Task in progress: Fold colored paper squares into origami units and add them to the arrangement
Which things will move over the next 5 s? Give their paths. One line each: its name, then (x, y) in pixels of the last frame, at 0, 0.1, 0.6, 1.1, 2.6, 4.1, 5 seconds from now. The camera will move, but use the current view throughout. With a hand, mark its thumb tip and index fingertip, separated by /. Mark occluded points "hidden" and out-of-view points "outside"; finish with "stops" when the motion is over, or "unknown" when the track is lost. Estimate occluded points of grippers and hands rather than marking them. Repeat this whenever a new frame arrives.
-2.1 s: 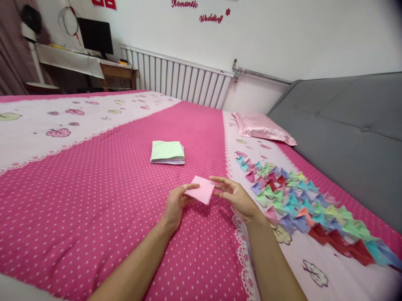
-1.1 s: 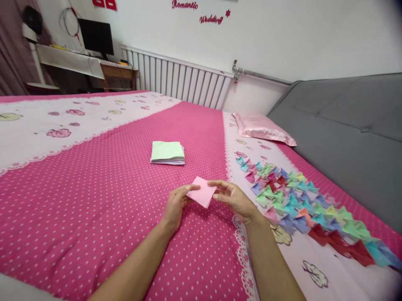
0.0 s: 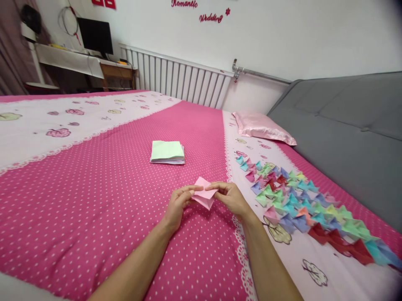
pink origami paper: (204, 193) (204, 193) (204, 194) (203, 194) (197, 194) (195, 196) (194, 201)
left hand: (195, 192)/(202, 189) (197, 195)/(202, 189) (200, 191)/(203, 189) (200, 191)/(198, 181) (195, 187)/(197, 192) (197, 189)/(200, 192) (197, 189)/(198, 196)
right hand: (210, 192)/(205, 187) (209, 192)/(206, 188) (207, 189)/(204, 189) (207, 189)/(212, 183) (213, 189)/(211, 184) (202, 193)/(204, 192) (202, 193)/(204, 193)

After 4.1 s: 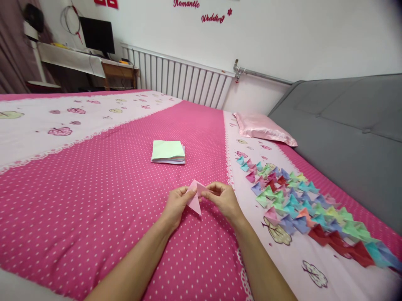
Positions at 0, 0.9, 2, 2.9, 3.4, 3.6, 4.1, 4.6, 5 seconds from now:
pink origami paper: (195, 196) (195, 201) (204, 197) (202, 188) (195, 188) (192, 188) (194, 188) (194, 186) (196, 185)
left hand: (198, 189)/(200, 192) (197, 189)/(198, 196) (200, 194)/(198, 196) (202, 196)/(202, 191) (200, 193)/(200, 188) stops
right hand: (203, 193)/(204, 192) (203, 193)/(204, 193) (203, 190)/(204, 192) (210, 184)/(208, 187) (206, 187)/(201, 183) (202, 192)/(195, 185) (205, 189)/(198, 190) (211, 186)/(208, 185) (211, 186)/(208, 187)

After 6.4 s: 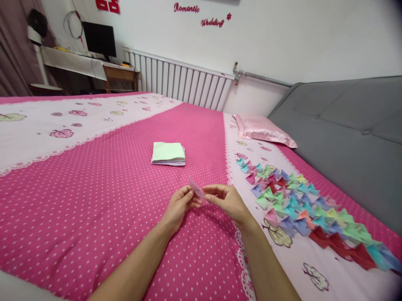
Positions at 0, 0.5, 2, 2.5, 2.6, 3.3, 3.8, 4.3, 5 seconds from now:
pink origami paper: (197, 191) (198, 191) (205, 196) (202, 195) (205, 193) (198, 192) (194, 190) (198, 192) (202, 198)
left hand: (197, 191)/(200, 192) (197, 191)/(199, 191) (204, 197)/(210, 197) (201, 195)/(200, 189) (196, 192)/(194, 185) (196, 194)/(198, 182) (190, 190)/(192, 178) (203, 197)/(197, 180) (209, 205)/(207, 207)
right hand: (206, 197)/(203, 189) (206, 196)/(203, 190) (206, 195)/(196, 191) (205, 192)/(201, 193) (208, 191)/(206, 196) (205, 194)/(199, 179) (204, 194)/(195, 184) (200, 192)/(205, 181) (206, 188)/(204, 193)

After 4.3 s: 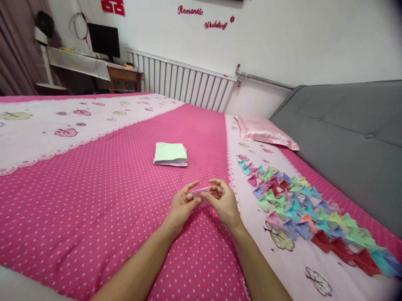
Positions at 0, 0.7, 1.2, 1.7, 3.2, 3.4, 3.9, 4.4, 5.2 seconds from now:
pink origami paper: (200, 192) (205, 199) (200, 193) (205, 197) (206, 201) (205, 200) (206, 200) (200, 191) (204, 202)
left hand: (206, 198)/(200, 181) (212, 206)/(210, 208) (208, 202)/(207, 203) (210, 203)/(208, 206) (204, 195)/(203, 201) (208, 200)/(208, 203) (213, 210)/(212, 208) (207, 198)/(203, 193) (206, 197)/(209, 198)
right hand: (203, 193)/(208, 182) (209, 189)/(207, 194) (206, 190)/(203, 193) (201, 197)/(201, 199) (207, 189)/(199, 191) (208, 188)/(200, 190) (209, 187)/(200, 193) (204, 193)/(202, 193) (203, 198)/(205, 198)

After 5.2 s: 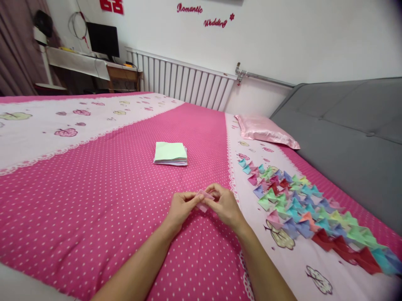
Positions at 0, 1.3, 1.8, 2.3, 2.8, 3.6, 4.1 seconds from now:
pink origami paper: (203, 201) (196, 198) (195, 198) (197, 199) (204, 193) stops
left hand: (206, 196)/(209, 197) (197, 190)/(198, 197) (196, 190)/(197, 196) (198, 192)/(200, 198) (202, 196)/(206, 190) (201, 199)/(208, 188) (205, 196)/(210, 189)
right hand: (203, 197)/(205, 197) (205, 201)/(198, 197) (204, 200)/(197, 197) (205, 204)/(192, 199) (206, 197)/(201, 194) stops

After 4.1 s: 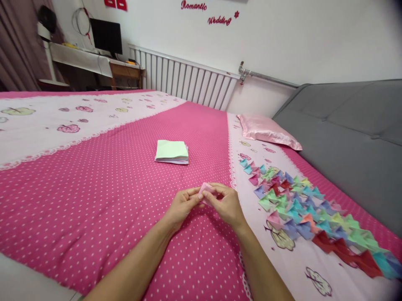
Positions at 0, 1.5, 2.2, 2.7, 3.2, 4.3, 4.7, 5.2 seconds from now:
pink origami paper: (205, 191) (208, 204) (207, 202) (208, 201) (198, 198) (204, 191) (203, 191) (204, 188)
left hand: (206, 194)/(211, 187) (208, 200)/(205, 195) (206, 195)/(207, 206) (205, 195)/(206, 204) (208, 200)/(205, 206) (202, 193)/(203, 190) stops

